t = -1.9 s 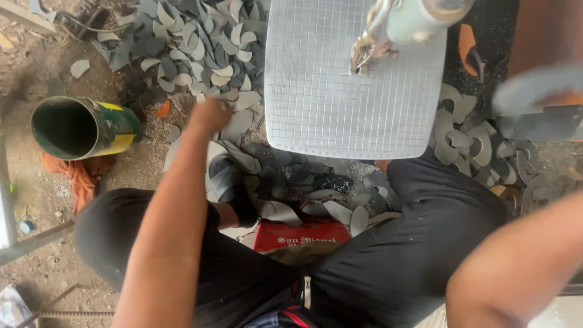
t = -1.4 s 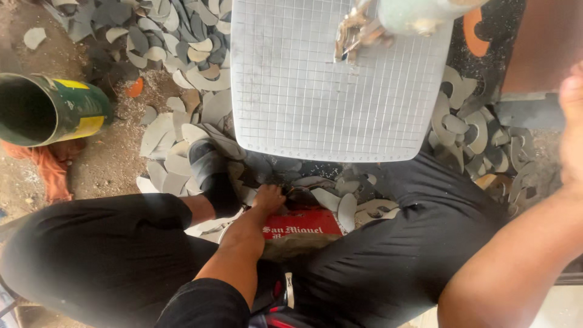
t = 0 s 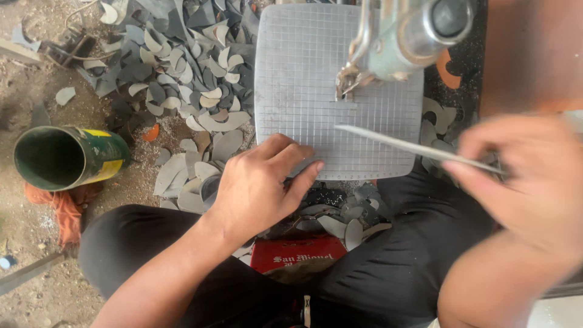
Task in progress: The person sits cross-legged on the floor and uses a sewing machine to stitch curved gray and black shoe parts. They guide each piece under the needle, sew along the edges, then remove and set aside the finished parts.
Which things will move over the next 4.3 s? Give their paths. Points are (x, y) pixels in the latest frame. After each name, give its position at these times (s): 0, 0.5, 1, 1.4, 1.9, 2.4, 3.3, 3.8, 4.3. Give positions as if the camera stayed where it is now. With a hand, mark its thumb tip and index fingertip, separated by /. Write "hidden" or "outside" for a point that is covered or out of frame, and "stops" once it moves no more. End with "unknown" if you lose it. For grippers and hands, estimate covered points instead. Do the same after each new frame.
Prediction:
light gray curved shoe piece: (414, 149) (334, 143) (334, 123) (330, 113) (335, 112) (339, 108) (331, 106) (325, 112) (331, 107)
left hand: (317, 165)/(306, 151) (306, 157)/(300, 136) (306, 148)/(300, 110) (302, 130)/(299, 93) (311, 132)/(298, 104) (321, 130)/(304, 105) (323, 133)/(307, 102) (300, 177)/(301, 137) (324, 174)/(319, 137)
right hand: (443, 161)/(458, 143) (329, 174)/(334, 140) (379, 140)/(368, 124) (373, 134)/(363, 117) (378, 117)/(367, 106) (381, 94)/(380, 85) (342, 125)/(347, 101) (345, 119)/(349, 103) (350, 103)/(349, 97)

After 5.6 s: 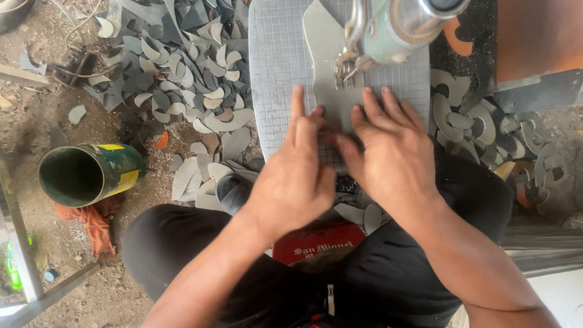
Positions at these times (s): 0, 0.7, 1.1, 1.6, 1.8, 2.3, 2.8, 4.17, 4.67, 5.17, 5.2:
light gray curved shoe piece: (333, 77) (333, 65) (326, 57) (319, 48) (318, 45) (316, 39) (317, 33) hidden hidden hidden hidden
left hand: (323, 168)/(313, 107) (333, 134)/(318, 91) (338, 129)/(322, 88) (339, 118)/(324, 83) (339, 116)/(324, 81) (337, 110)/(325, 75) (335, 102)/(325, 67) (267, 141)/(281, 124) (313, 214)/(315, 209) (373, 184)/(379, 173) (374, 175)/(378, 166)
right hand: (344, 132)/(357, 110) (345, 118)/(361, 94) (355, 111)/(361, 82) (372, 93)/(360, 72) (377, 87)/(363, 70) (377, 77)/(371, 43) (368, 72)/(366, 36) (504, 91)/(515, 72) (465, 92)/(473, 66) (453, 190)/(420, 136) (440, 189)/(411, 140)

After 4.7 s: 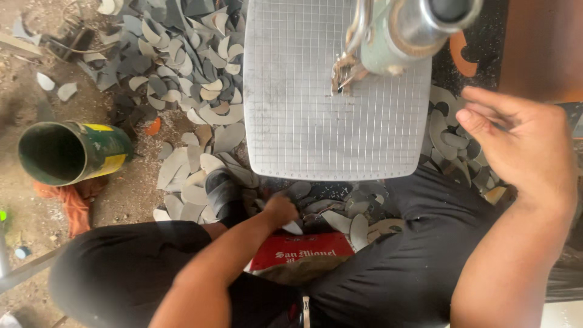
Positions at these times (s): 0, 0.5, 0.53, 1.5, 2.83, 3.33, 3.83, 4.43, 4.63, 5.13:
black curved shoe piece: hidden (401, 204) (401, 200) (352, 120) (343, 104) (337, 97) stops
dark gray curved shoe piece: hidden (351, 187) (351, 184) (257, 157) (231, 71) (239, 74) (249, 77) (247, 165) (246, 158) (241, 137)
left hand: (296, 220)/(299, 215) (350, 202)/(359, 190) (351, 193)/(359, 183) (292, 141)/(306, 120) (295, 95)/(295, 23) unknown
right hand: (459, 115)/(470, 89) (433, 217)/(407, 156) (420, 214)/(398, 159) (379, 140)/(363, 121) (348, 131)/(366, 107) (331, 124)/(356, 109) (326, 119)/(352, 94) (379, 143)/(366, 119) (366, 147)/(364, 115) (334, 154)/(352, 122)

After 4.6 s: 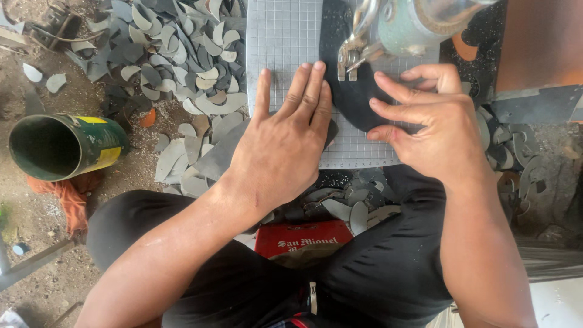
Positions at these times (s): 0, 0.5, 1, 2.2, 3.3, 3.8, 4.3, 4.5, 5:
black curved shoe piece: (348, 77) (350, 80) (353, 76) (350, 66) (340, 45) (339, 37) (458, 74) (497, 87) hidden
dark gray curved shoe piece: (255, 146) (249, 125) (246, 106) (281, 119) (264, 71) (259, 60) (266, 100) (269, 117) (317, 138)
left hand: (309, 134)/(319, 83) (301, 111)/(318, 61) (307, 101)/(323, 39) (336, 110)/(320, 69) (329, 78)/(311, 11) (327, 66)/outside unknown
right hand: (374, 132)/(373, 100) (342, 140)/(360, 107) (322, 125)/(345, 98) (381, 57)/(379, 24) (396, 48)/(392, 34) (387, 53)/(392, 21) (443, 50)/(450, 30) (501, 73)/(522, 62) (343, 180)/(352, 114)

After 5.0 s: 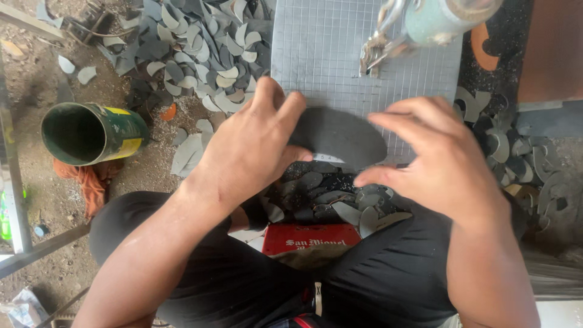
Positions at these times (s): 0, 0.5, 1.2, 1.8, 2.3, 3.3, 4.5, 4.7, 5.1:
dark gray curved shoe piece: (332, 135) (386, 153) (351, 105) (356, 89) (363, 84) (369, 72) (364, 78) (367, 69) (367, 59)
left hand: (306, 162)/(290, 108) (359, 161)/(352, 128) (311, 128)/(312, 86) (324, 110)/(321, 64) (341, 109)/(322, 69) (366, 108)/(328, 80) (345, 132)/(347, 92) (360, 134)/(353, 92) (368, 126)/(357, 88)
right hand: (355, 177)/(368, 111) (394, 159)/(390, 142) (391, 129)/(383, 107) (393, 110)/(385, 94) (408, 84)/(400, 76) (414, 28)/(429, 5) (384, 78)/(382, 64) (384, 69)/(383, 56) (393, 65)/(380, 51)

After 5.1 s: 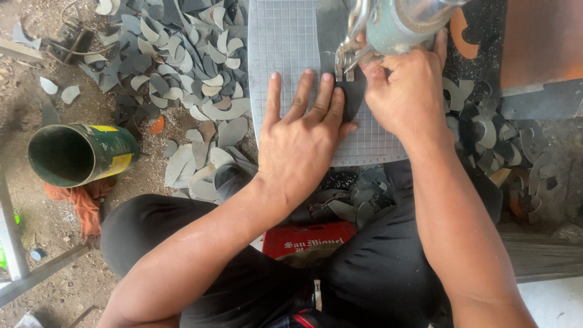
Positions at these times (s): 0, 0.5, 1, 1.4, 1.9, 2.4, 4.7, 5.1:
dark gray curved shoe piece: (344, 62) (344, 60) (338, 62) (335, 55) (327, 41) (324, 33) hidden hidden
left hand: (351, 128)/(337, 91) (359, 130)/(339, 85) (307, 111)/(324, 64) (325, 110)/(330, 62) (324, 101)/(328, 53) (327, 94)/(326, 42) (177, 117)/(152, 97) (273, 160)/(268, 153)
right hand: (371, 65)/(356, 53) (370, 67)/(364, 58) (327, 126)/(356, 101) (348, 117)/(361, 85) (361, 106)/(361, 72) (359, 92)/(360, 64) unknown

